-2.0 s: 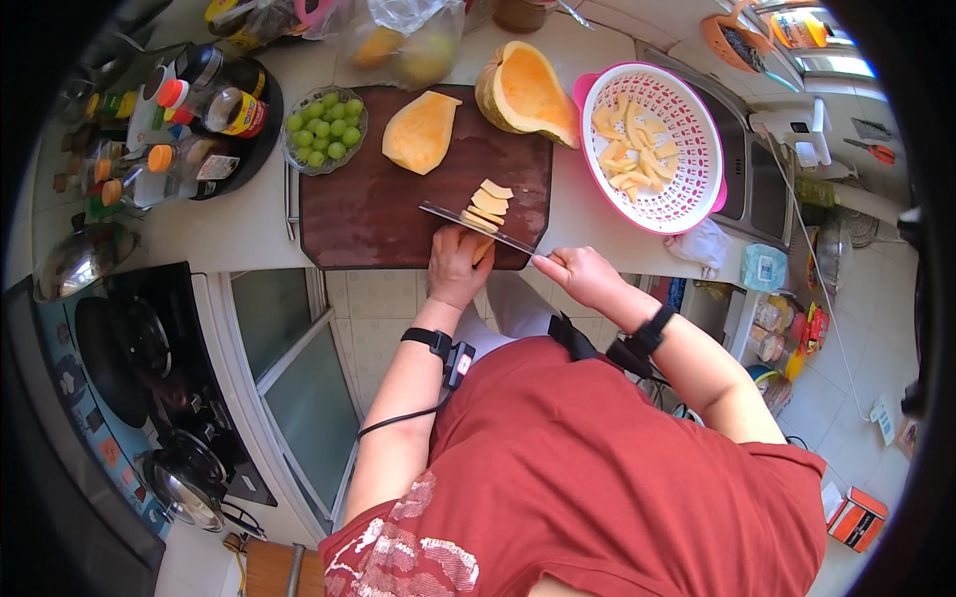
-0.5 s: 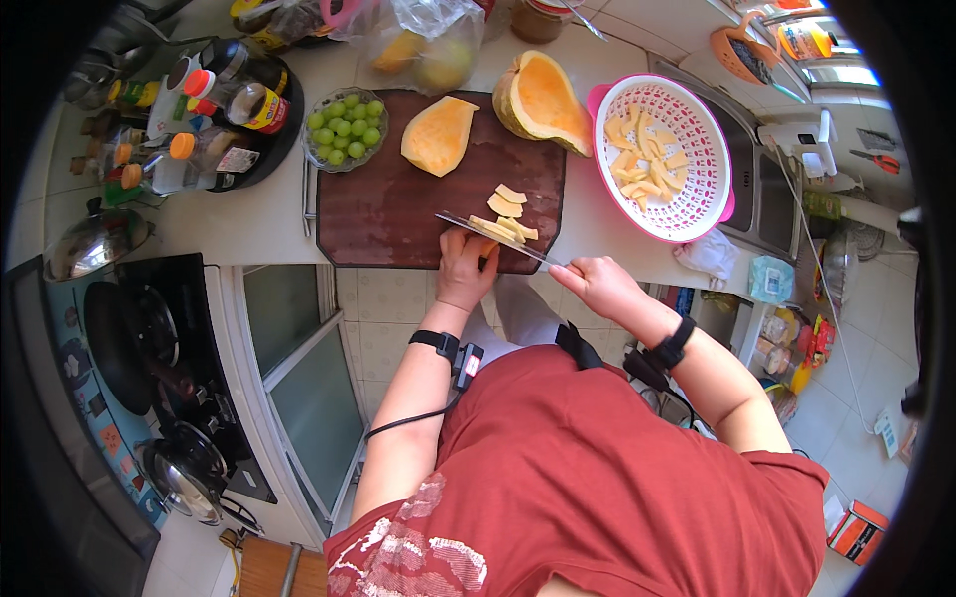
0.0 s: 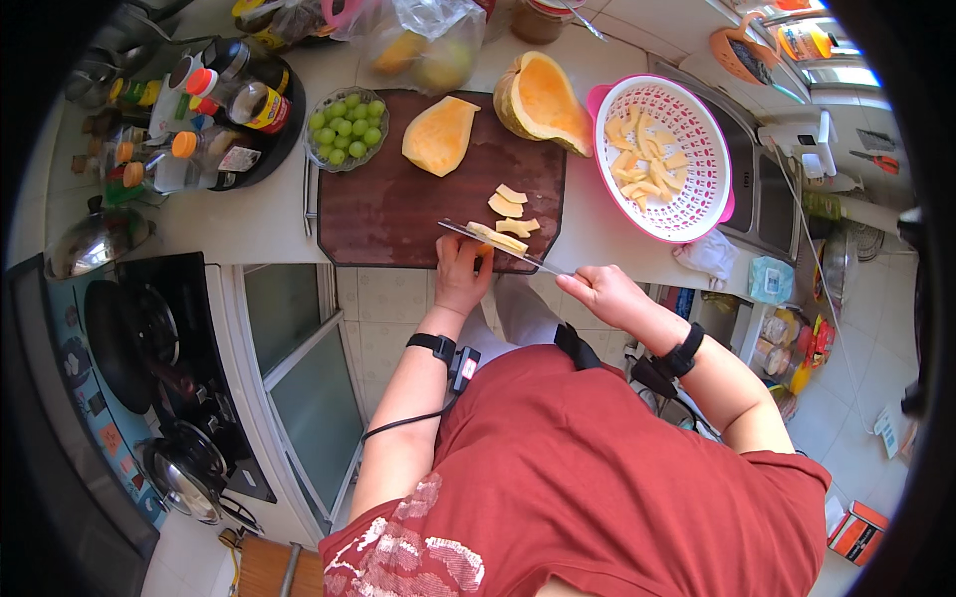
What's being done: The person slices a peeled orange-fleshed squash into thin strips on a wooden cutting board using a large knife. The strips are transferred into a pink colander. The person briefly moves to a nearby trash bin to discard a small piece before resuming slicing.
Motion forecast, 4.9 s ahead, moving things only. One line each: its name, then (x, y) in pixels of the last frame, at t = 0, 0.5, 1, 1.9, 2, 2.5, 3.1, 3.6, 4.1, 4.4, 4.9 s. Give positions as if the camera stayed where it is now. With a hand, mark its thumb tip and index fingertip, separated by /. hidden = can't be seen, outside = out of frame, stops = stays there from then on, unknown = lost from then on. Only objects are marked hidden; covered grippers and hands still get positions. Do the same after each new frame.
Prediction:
cleaver with wooden handle: (508, 251) (498, 233) (494, 236) (497, 250) (493, 248) (495, 244) (486, 240) (509, 225) (656, 215) (704, 217) (714, 214)
small peeled squash chunk: (481, 249) (480, 238) (478, 243) (475, 244) (474, 245) (475, 238) (474, 242) (470, 228) hidden hidden hidden
small bunch of squash strips: (499, 239) (496, 227) (497, 231) (503, 243) (500, 241) (505, 241) (504, 241) (519, 219) (656, 218) (686, 216) (696, 213)
left hand: (487, 254)/(481, 244) (486, 252)/(479, 243) (485, 249)/(480, 241) (473, 249)/(473, 243) (473, 249)/(474, 243) (473, 248)/(472, 242) (469, 250)/(476, 241) (467, 237)/(468, 222) (662, 247)/(674, 219) (687, 240)/(689, 227) (692, 230)/(703, 222)
right hand: (558, 278)/(576, 294) (546, 262)/(561, 279) (537, 264)/(555, 276) (550, 276)/(568, 291) (545, 276)/(565, 289) (544, 271)/(560, 283) (531, 265)/(550, 278) (562, 260)/(575, 273) (684, 257)/(694, 253) (709, 261)/(723, 258) (717, 259)/(727, 251)

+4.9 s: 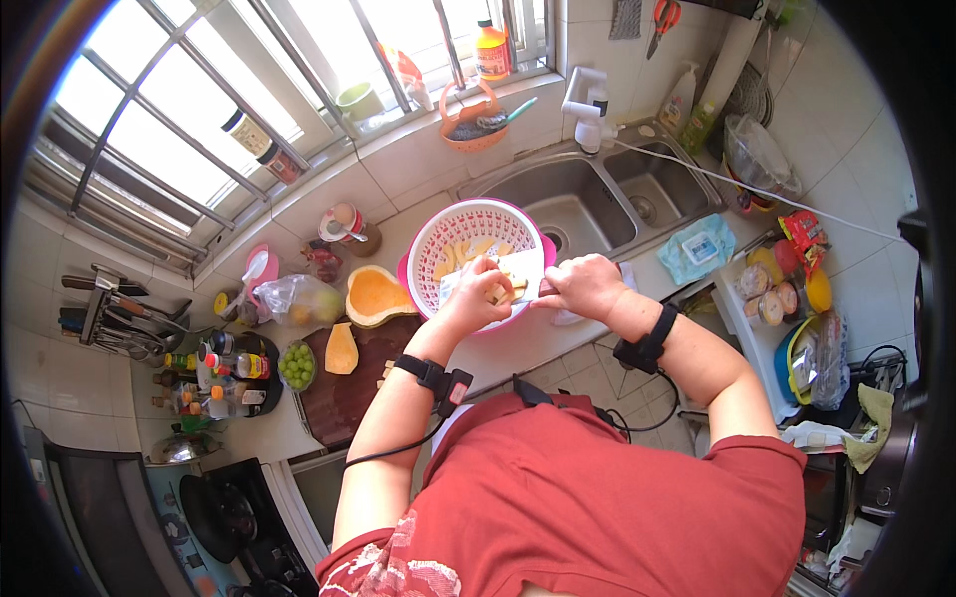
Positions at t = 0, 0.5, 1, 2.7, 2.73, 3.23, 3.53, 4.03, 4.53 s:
cleaver with wooden handle: (508, 278) (512, 300) (521, 284) (476, 292) (475, 293) (461, 309) (467, 307) (464, 305) (448, 365)
small bunch of squash strips: (503, 288) (484, 280) (467, 297) hidden hidden hidden hidden hidden hidden
left hand: (506, 303)/(507, 291) (488, 291)/(492, 282) (427, 284)/(427, 278) (435, 519)/(435, 518) (435, 518)/(436, 517) (444, 492)/(448, 491) (474, 522)/(481, 521) (426, 501)/(425, 492) (402, 407)/(396, 399)
right hand: (536, 306)/(559, 288) (542, 320)/(567, 299) (560, 305)/(582, 302) (517, 312)/(539, 337) (517, 312)/(539, 337) (505, 320)/(529, 342) (508, 315)/(532, 334) (502, 318)/(521, 339) (481, 372)/(499, 402)

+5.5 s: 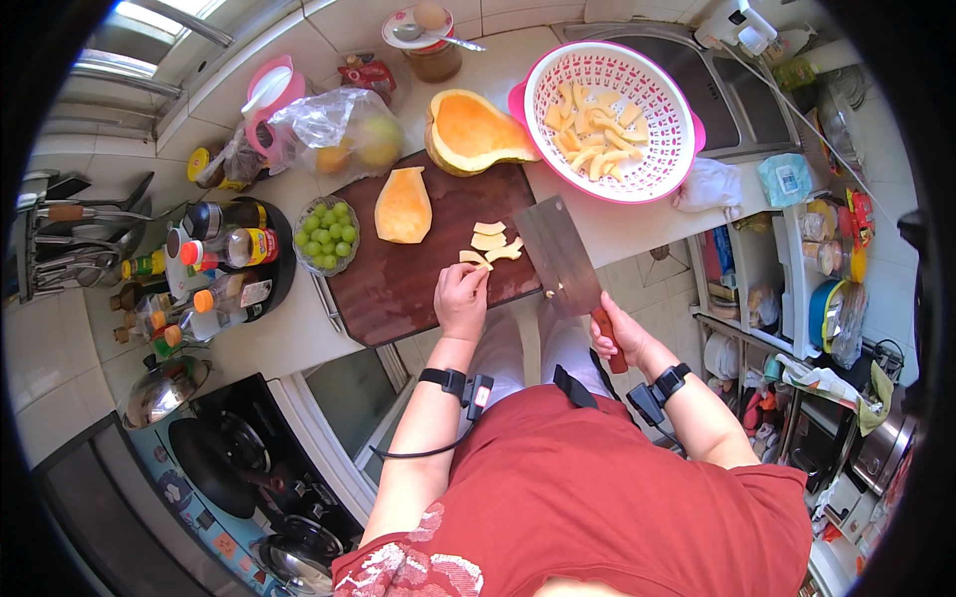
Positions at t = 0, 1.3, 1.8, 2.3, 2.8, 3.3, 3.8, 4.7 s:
cleaver with wooden handle: (563, 263) (560, 262) (547, 257) (527, 261) (663, 160) (680, 149) (692, 117) (770, 134)
pile of squash slices: (491, 245) (491, 245) (492, 245) (502, 230) (601, 129) (591, 120) hidden hidden
tiny squash scrap: (554, 291) (558, 290) (536, 283) (515, 290) (656, 186) (661, 163) (665, 143) (728, 139)
left hand: (484, 277)/(483, 273) (462, 288)/(431, 254) (476, 273)/(466, 221) (499, 261)/(484, 224) (588, 143)/(570, 116) (652, 113)/(647, 95) (652, 140)/(648, 123) (733, 137)/(724, 135)
right hand: (603, 291)/(597, 332) (604, 281)/(609, 322) (585, 284)/(577, 326) (566, 279)/(568, 323) (703, 193)/(687, 237) (718, 168)/(711, 212) (731, 152)/(722, 194) (784, 184)/(763, 209)

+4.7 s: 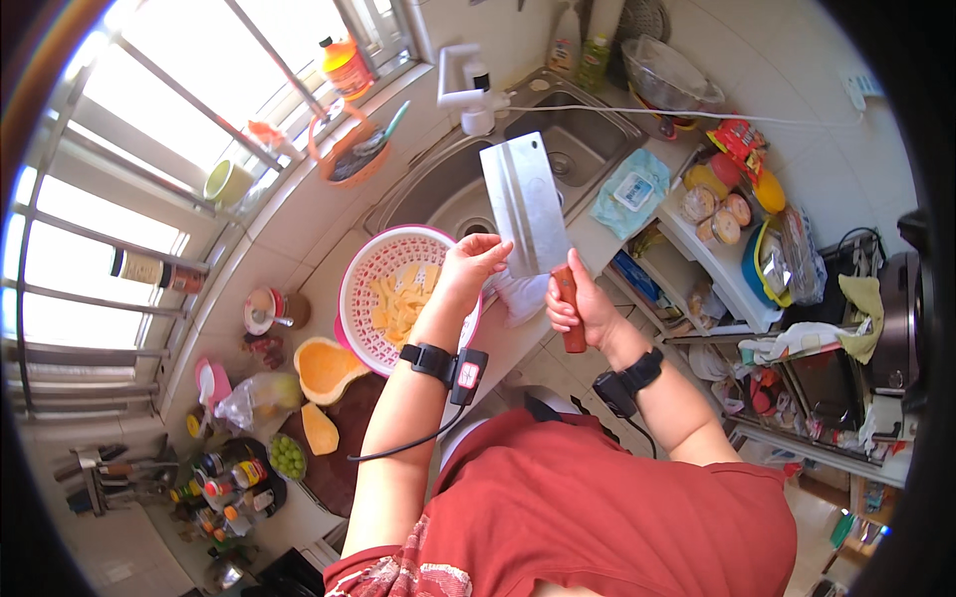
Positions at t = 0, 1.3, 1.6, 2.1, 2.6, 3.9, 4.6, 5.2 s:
cleaver with wooden handle: (529, 215) (660, 437) (665, 546) outside (580, 594) (681, 529) (487, 461) (424, 417)
left hand: (504, 243)/(503, 242) (592, 409)/(598, 405) (665, 493)/(668, 492) (687, 556)/(688, 552) (653, 529)/(645, 525) (595, 494)/(594, 486) (345, 456)/(344, 450) (339, 429)/(341, 422)
right hand: (574, 248)/(558, 296) (666, 470)/(642, 491) (654, 566)/(629, 574) outside outside (675, 551)/(659, 562) (521, 486)/(540, 499) (461, 432)/(486, 441)

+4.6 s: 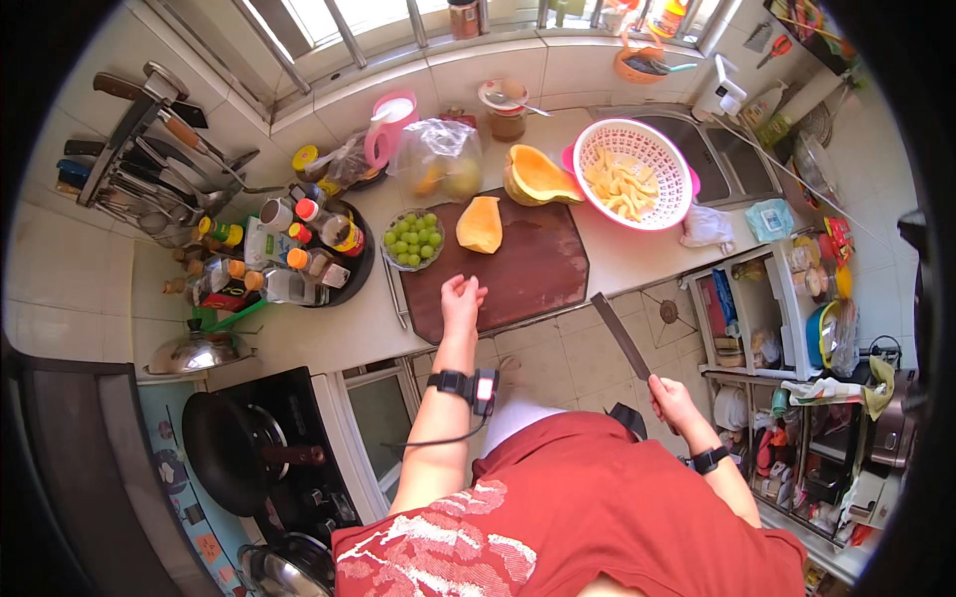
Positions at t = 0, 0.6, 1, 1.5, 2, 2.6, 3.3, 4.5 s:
cleaver with wooden handle: (626, 342) (605, 266) (564, 249) (554, 278) (560, 261) (551, 270) (527, 264) (543, 269)
large peeled squash wedge: (480, 225) (484, 235) (514, 279) (504, 284) (498, 281) (520, 268) (522, 267) (526, 277)
left hand: (474, 276)/(464, 275) (475, 251)/(473, 249) (498, 308)/(511, 299) (468, 307)/(508, 313) (493, 302)/(460, 291) (520, 282)/(502, 269) (531, 293)/(518, 268) (531, 291)/(513, 272)
right hand: (651, 376)/(654, 400) (639, 291)/(650, 312) (611, 266)/(624, 281) (601, 283)/(620, 294) (603, 273)/(620, 294) (595, 280)/(610, 293) (568, 271)/(582, 288) (587, 276)/(604, 292)

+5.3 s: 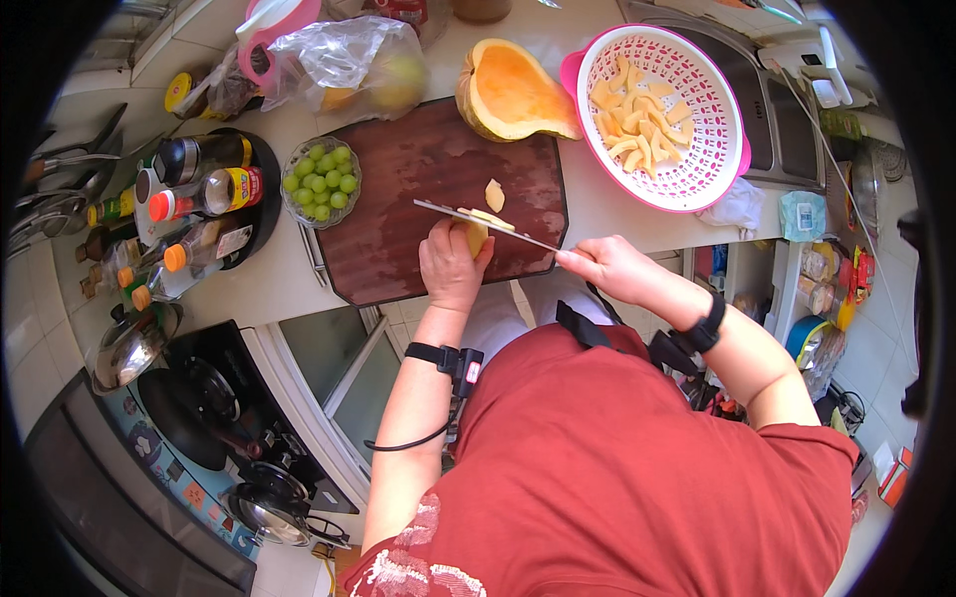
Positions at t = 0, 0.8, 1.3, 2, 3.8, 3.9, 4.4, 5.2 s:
cleaver with wooden handle: (496, 228) (470, 220) (570, 213) (676, 239) (693, 193) (702, 191) (718, 157) (568, 214)
large peeled squash wedge: (472, 237) (470, 236) (441, 253) (441, 253) (441, 253) (441, 253) (441, 253) (464, 231)
single squash slice: hidden (470, 213) (566, 186) (646, 143) hidden hidden hidden hidden
few short squash slices: (494, 197) (494, 197) (494, 197) (494, 197) (675, 152) (683, 149) (654, 147) hidden
left hand: (486, 240)/(463, 222) (483, 237)/(458, 220) (430, 179)/(412, 162) (650, 148)/(649, 115) (652, 166)/(665, 133) (667, 164)/(680, 133) (525, 164)/(512, 136) (450, 250)/(460, 248)
right hand: (557, 255)/(578, 270) (525, 247)/(544, 257) (628, 266)/(657, 256) (706, 289)/(730, 283) (716, 243)/(693, 288) (729, 242)/(703, 284) (749, 211)/(726, 251) (623, 246)/(629, 290)

